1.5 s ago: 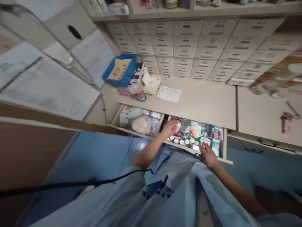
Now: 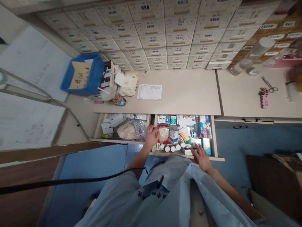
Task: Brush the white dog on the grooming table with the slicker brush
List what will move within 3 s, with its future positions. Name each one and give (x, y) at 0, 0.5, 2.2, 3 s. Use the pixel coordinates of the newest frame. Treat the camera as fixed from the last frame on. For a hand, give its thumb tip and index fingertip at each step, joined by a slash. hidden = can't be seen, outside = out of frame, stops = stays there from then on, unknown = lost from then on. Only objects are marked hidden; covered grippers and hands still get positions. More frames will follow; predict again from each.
drawer of medicine boxes and bottles: (183, 135) (188, 130) (175, 114) (175, 114)
drawer of plastic bags and papers: (123, 128) (125, 131) (145, 108) hidden
beige cabinet door: (237, 125) (237, 125) (222, 121) (220, 128)
left hand: (158, 132)/(158, 129) (141, 144)/(139, 142) (195, 128)/(195, 128) (233, 138)/(230, 137)
right hand: (194, 158)/(190, 149) (192, 144)/(191, 134) (226, 126)/(230, 118) (256, 140)/(254, 137)

